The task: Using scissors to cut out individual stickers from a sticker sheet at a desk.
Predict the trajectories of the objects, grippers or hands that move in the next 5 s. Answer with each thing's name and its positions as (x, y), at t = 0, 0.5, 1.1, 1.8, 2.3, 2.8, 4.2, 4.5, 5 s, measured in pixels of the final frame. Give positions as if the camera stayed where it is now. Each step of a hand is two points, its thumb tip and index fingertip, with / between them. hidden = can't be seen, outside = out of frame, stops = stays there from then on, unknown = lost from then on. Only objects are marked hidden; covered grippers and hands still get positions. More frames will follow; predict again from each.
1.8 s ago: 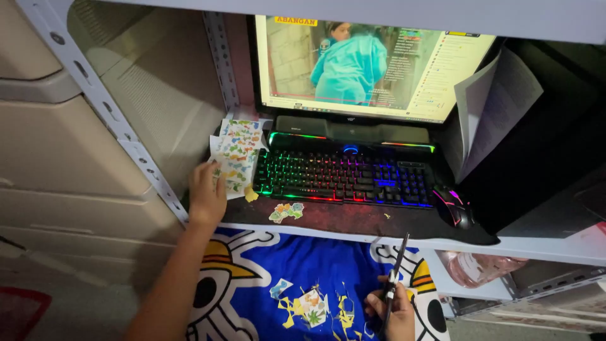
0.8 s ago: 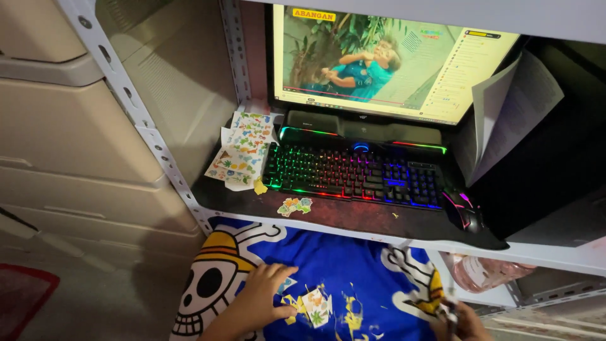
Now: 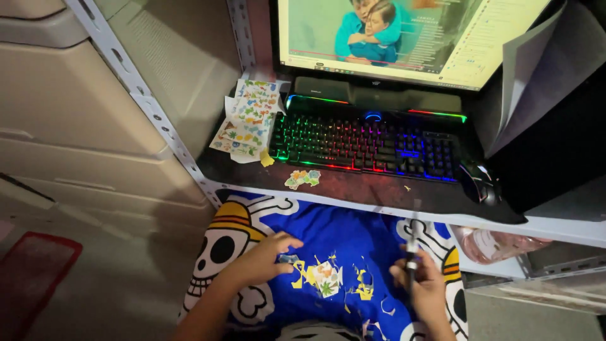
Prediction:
black-handled scissors: (411, 256) (396, 260) (394, 258) (396, 258) (396, 258) (394, 257) (385, 252) (364, 266) (361, 263)
small blue sticker piece: (289, 259) hidden hidden (323, 229) (319, 222) (325, 234) (344, 228) (356, 221) (358, 226)
left hand: (293, 270)/(304, 246) (323, 289)/(322, 263) (290, 262)/(286, 268) (311, 236)/(320, 242) (316, 235)/(321, 233) (322, 235)/(329, 230) (342, 230)/(347, 216) (351, 229)/(355, 211) (355, 235)/(357, 217)
right hand: (392, 270)/(403, 248) (381, 278)/(394, 255) (380, 277)/(391, 255) (381, 278)/(391, 254) (380, 278)/(390, 255) (379, 278)/(391, 255) (375, 281)/(363, 250) (368, 301)/(342, 263) (366, 299)/(337, 259)

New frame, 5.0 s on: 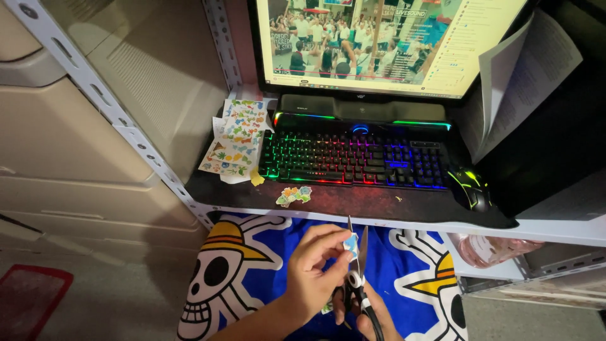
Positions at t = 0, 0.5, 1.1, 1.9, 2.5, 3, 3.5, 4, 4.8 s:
left hand: (350, 252)/(350, 234) (351, 255)/(350, 235) (351, 256)/(348, 235) (350, 255)/(348, 234) (350, 254)/(352, 238) (346, 251)/(341, 245) (347, 253)/(338, 239) stops
right hand: (364, 320)/(333, 277) (363, 319)/(328, 272) (362, 317)/(329, 270) (365, 318)/(334, 264) (368, 320)/(333, 284) stops

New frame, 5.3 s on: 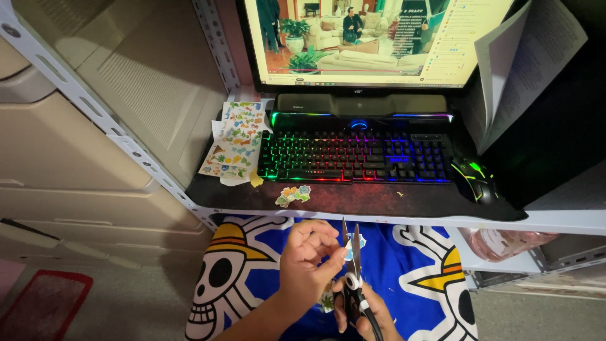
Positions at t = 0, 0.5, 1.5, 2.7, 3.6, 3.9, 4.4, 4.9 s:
left hand: (344, 251)/(330, 234) (344, 252)/(329, 232) (345, 251)/(325, 229) (347, 256)/(330, 234) (348, 257)/(341, 247) (347, 255)/(341, 245) (348, 255)/(339, 241) (347, 254)/(338, 239)

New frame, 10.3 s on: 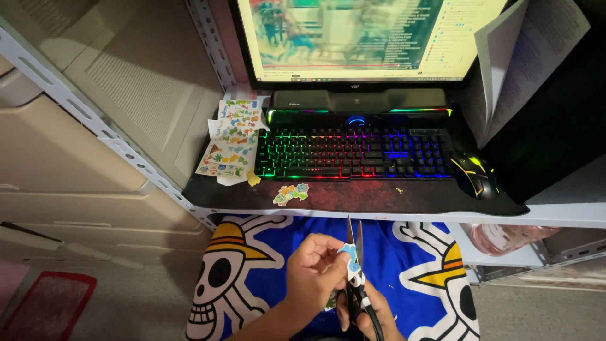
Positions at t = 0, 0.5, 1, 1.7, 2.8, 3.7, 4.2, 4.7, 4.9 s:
black-handled scissors: (356, 283) (357, 283) (357, 284) (356, 283) (359, 279) (371, 274) (373, 274) (377, 272) (380, 267)
small blue sticker piece: (350, 256) (352, 256) (352, 256) (353, 256) (335, 300) (340, 299) (341, 296) (345, 297) (344, 289)
left hand: (347, 256)/(344, 250) (349, 259)/(342, 250) (349, 259)/(347, 251) (349, 257)/(348, 250) (335, 301)/(338, 293) (335, 296)/(322, 308) (334, 291)/(335, 292) (339, 293)/(334, 299) (340, 287)/(331, 293)
right hand: (364, 319)/(334, 283) (364, 316)/(333, 277) (364, 318)/(333, 280) (360, 315)/(331, 282) (336, 314)/(342, 281) (342, 302)/(351, 276) (345, 302)/(355, 274) (346, 299)/(358, 272) (349, 292)/(360, 267)

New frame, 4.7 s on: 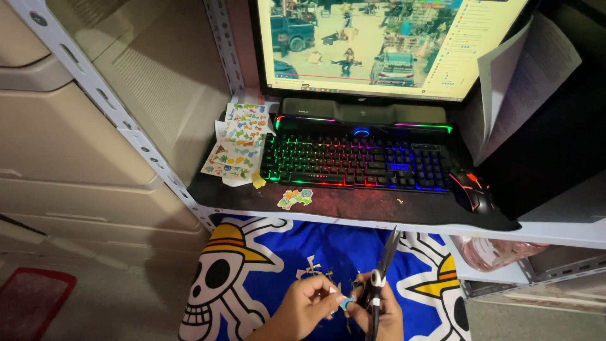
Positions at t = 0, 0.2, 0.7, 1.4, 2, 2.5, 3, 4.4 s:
black-handled scissors: (377, 279) (381, 274) (359, 292) (357, 289) (356, 287) (357, 286) (358, 285) (355, 303)
small blue sticker piece: (346, 302) (346, 294) (345, 255) (353, 259) (352, 258) (353, 257) (354, 257) (342, 274)
left hand: (341, 297)/(336, 303) (343, 291)/(334, 296) (336, 253)/(325, 259) (346, 264)/(333, 271) (347, 263)/(334, 270) (348, 263)/(334, 271) (349, 263)/(336, 270) (334, 268)/(321, 277)
right hand: (346, 304)/(358, 279) (349, 298)/(361, 273) (355, 330)/(335, 291) (364, 329)/(335, 270) (365, 325)/(327, 277) (366, 324)/(333, 274) (365, 319)/(330, 274) (356, 339)/(337, 312)

